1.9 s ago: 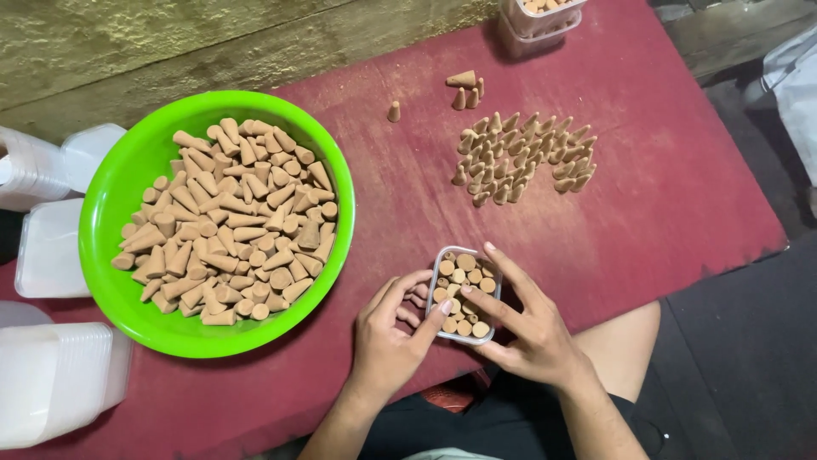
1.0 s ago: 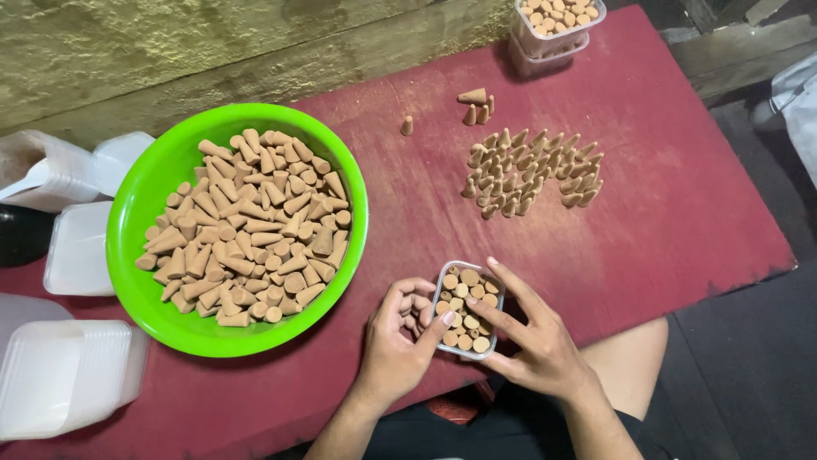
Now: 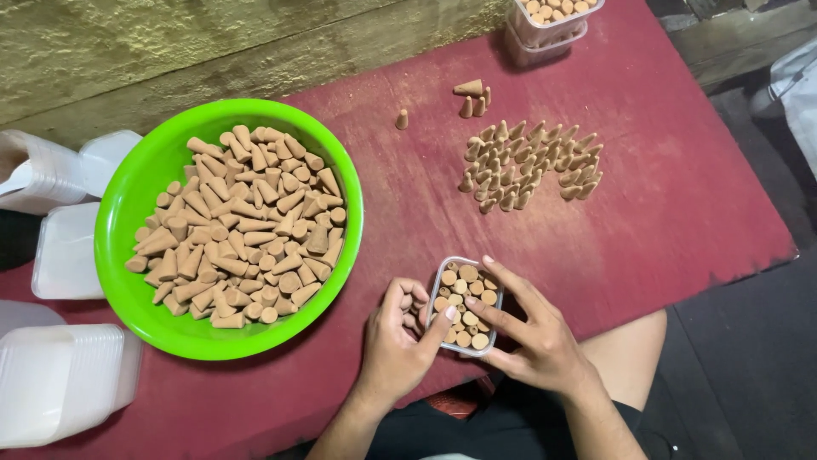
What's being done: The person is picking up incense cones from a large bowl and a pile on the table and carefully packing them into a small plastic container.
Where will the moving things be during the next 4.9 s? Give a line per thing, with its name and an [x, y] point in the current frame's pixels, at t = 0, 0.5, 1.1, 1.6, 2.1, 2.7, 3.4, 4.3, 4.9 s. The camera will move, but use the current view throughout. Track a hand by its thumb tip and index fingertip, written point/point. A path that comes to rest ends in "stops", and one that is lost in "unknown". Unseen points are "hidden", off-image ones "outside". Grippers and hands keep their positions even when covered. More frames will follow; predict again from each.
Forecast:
small clear plastic container of incense cones: [463, 305] [462, 309] [462, 304] [474, 297] [533, 373] [541, 399] [546, 420] [531, 397] [516, 374]
left hand: [451, 311]/[427, 308] [451, 306]/[423, 313] [438, 299]/[425, 286] [451, 357]/[431, 268] [506, 397]/[483, 335] [512, 430]/[521, 395] outside/[507, 445] [512, 459]/[504, 395] [455, 380]/[496, 374]
right hand: [468, 345]/[470, 300] [469, 348]/[470, 298] [465, 345]/[470, 284] [485, 357]/[525, 271] [566, 416]/[587, 352] [559, 426]/[590, 368] [564, 445]/[580, 426] [532, 422]/[545, 392] [529, 408]/[513, 354]

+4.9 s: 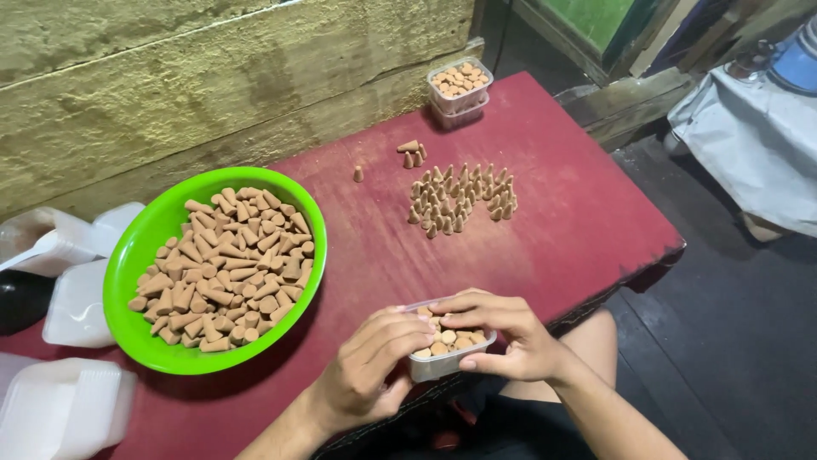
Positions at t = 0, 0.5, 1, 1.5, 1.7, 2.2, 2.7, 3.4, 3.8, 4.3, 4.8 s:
small clear plastic container of incense cones: [447, 340] [448, 329] [446, 299] [442, 297] [444, 297] [439, 298] [438, 297] [435, 294] [438, 299] [443, 304] [462, 301]
left hand: [404, 358]/[429, 339] [423, 345]/[440, 316] [438, 343]/[439, 293] [431, 338]/[428, 293] [429, 332]/[425, 289] [434, 331]/[423, 286] [433, 320]/[428, 287] [424, 322]/[401, 266] [426, 334]/[402, 268] [407, 302]/[408, 298] [378, 283]/[382, 272]
right hand: [460, 364]/[442, 322] [467, 355]/[460, 311] [461, 321]/[460, 295] [452, 322]/[445, 287] [454, 320]/[450, 290] [435, 317]/[431, 285] [441, 313]/[442, 289] [427, 321]/[427, 280] [432, 320]/[428, 281] [438, 345]/[457, 295] [459, 334]/[480, 265]

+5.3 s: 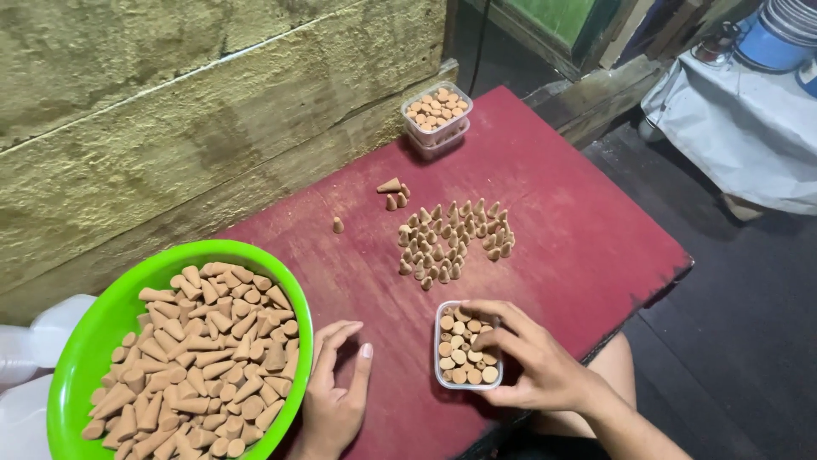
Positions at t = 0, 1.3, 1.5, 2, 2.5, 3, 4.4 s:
small clear plastic container of incense cones: [468, 346] [439, 94] stops
large green bowl of incense cones: [180, 368] [180, 368] [180, 368] [180, 368] [190, 380] [211, 366] [248, 288]
left hand: [362, 348]/[362, 328] [365, 346]/[358, 322] [360, 348]/[353, 327] [369, 392]/[370, 373] [271, 458]/[251, 455] [248, 458]/[255, 459] [221, 323]/[218, 316]
right hand: [477, 382]/[476, 351] [438, 143]/[453, 94] [474, 197]/[485, 151] [456, 323]/[470, 319] [484, 291]/[465, 290] [466, 298]/[455, 299] [468, 291]/[460, 281]

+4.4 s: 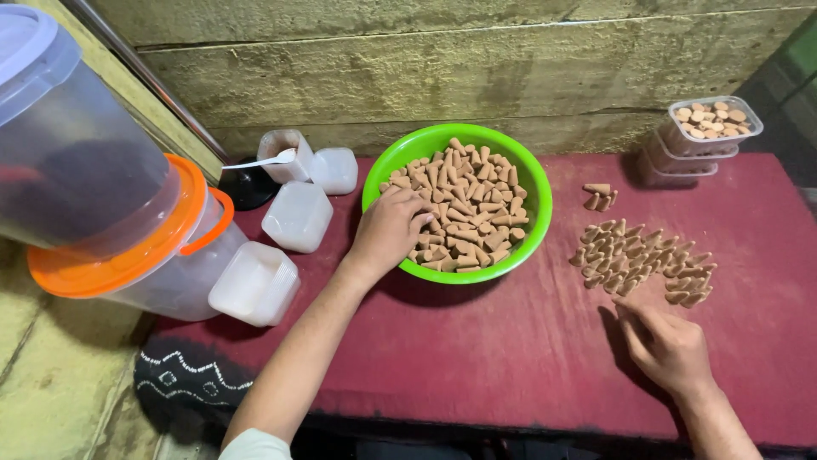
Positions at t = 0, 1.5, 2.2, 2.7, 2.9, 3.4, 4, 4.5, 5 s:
small bunch of tan incense cones: hidden hidden hidden hidden hidden [464, 209] [477, 212] [590, 311] [588, 316]
left hand: [431, 215]/[429, 211] [433, 201]/[442, 200] [443, 210]/[445, 211] [485, 208]/[483, 201] [488, 213]/[486, 203] [480, 220]/[478, 214] [489, 216]/[495, 211] [587, 317]/[594, 313] [588, 334]/[604, 297]
right hand: [623, 317]/[622, 304] [618, 316]/[619, 304] [618, 320]/[621, 306] [619, 319]/[620, 305] [620, 318]/[620, 304] [620, 319]/[620, 305] [626, 316]/[619, 306] [616, 330]/[620, 313] [603, 338]/[602, 317]

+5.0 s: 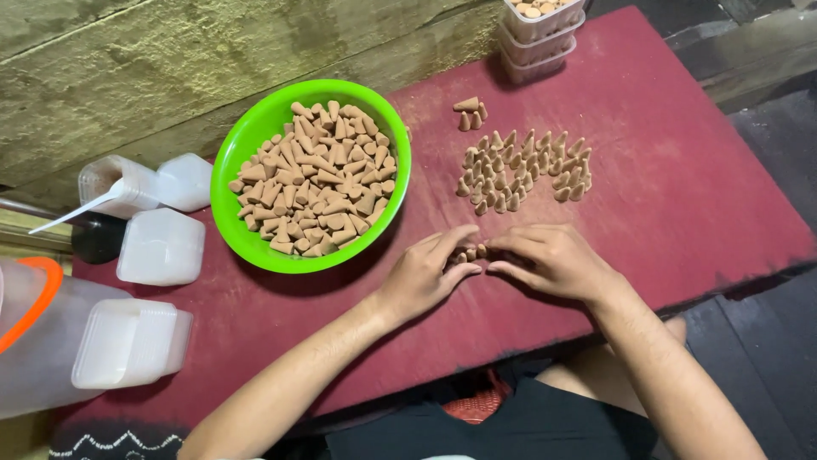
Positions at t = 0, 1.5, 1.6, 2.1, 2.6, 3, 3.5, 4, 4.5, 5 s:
small bunch of tan incense cones: [471, 253] hidden hidden hidden hidden hidden [504, 268] stops
pair of tan incense cones: hidden hidden hidden hidden hidden hidden [292, 163] [438, 343] [487, 320] [528, 285]
left hand: [480, 269]/[480, 228] [215, 218]/[214, 216] [232, 201]/[226, 185] [276, 165]/[292, 148] [287, 162]/[307, 163] [289, 175]/[299, 176] [296, 169]/[304, 171] [443, 350]/[445, 350] [490, 333]/[493, 311] [488, 238]/[505, 238]
right hand: [491, 269]/[485, 249] [473, 287]/[438, 266] [464, 289]/[436, 273] [483, 287]/[466, 272] [525, 292]/[491, 275] [517, 283]/[490, 270] [489, 283]/[490, 266] [463, 368]/[439, 359] [506, 334]/[501, 328] [522, 285]/[526, 273]

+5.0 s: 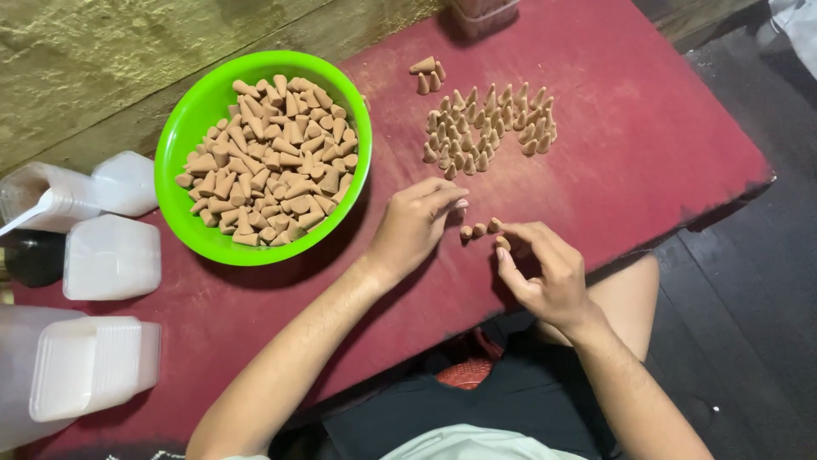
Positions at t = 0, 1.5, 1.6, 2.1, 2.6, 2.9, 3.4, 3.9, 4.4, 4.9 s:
pair of tan incense cones: [502, 243] [489, 231] stops
left hand: [457, 201]/[473, 199] [442, 219]/[456, 195] [420, 229]/[429, 206] [208, 261]/[217, 254] [171, 218]/[171, 201] [177, 219]/[181, 204] [189, 223]/[195, 208] [137, 229]/[142, 215] [147, 225]/[148, 210] [210, 227]/[192, 207]
right hand: [495, 243]/[498, 230] [486, 247]/[499, 225] [486, 247]/[501, 225] [516, 225]/[504, 200] [495, 208]/[480, 202] [481, 212]/[469, 211] [403, 195]/[385, 191] [313, 158]/[301, 158] [305, 169]/[297, 166] [245, 200]/[232, 187]

